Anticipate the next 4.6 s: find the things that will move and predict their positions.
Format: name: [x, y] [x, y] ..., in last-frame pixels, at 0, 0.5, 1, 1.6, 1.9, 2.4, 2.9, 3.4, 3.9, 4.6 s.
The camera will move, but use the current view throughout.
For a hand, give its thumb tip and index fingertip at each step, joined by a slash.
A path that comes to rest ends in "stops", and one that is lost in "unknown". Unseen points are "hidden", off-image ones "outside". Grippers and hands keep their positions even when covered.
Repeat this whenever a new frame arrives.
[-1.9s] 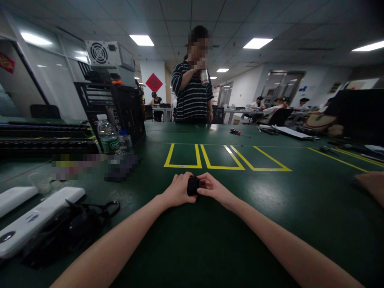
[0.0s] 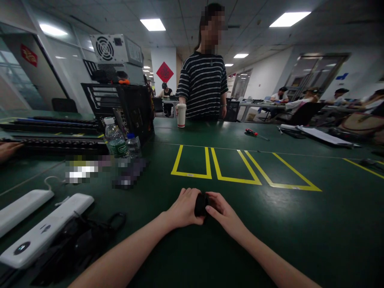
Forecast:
left hand: [205, 219]/[204, 198] [203, 218]/[203, 195] [204, 218]/[204, 197] [204, 217]/[204, 197] [204, 217]/[204, 196] [204, 217]/[209, 190] [207, 219]/[210, 192] [206, 219]/[209, 195] [207, 220]/[209, 195] [206, 220]/[210, 199]
right hand: [208, 207]/[206, 195] [209, 207]/[206, 194] [208, 210]/[208, 195] [206, 207]/[206, 197] [209, 202]/[204, 195] [209, 205]/[205, 197] [208, 206]/[205, 198] [207, 210]/[205, 201] [206, 209]/[204, 202] [206, 210]/[206, 206]

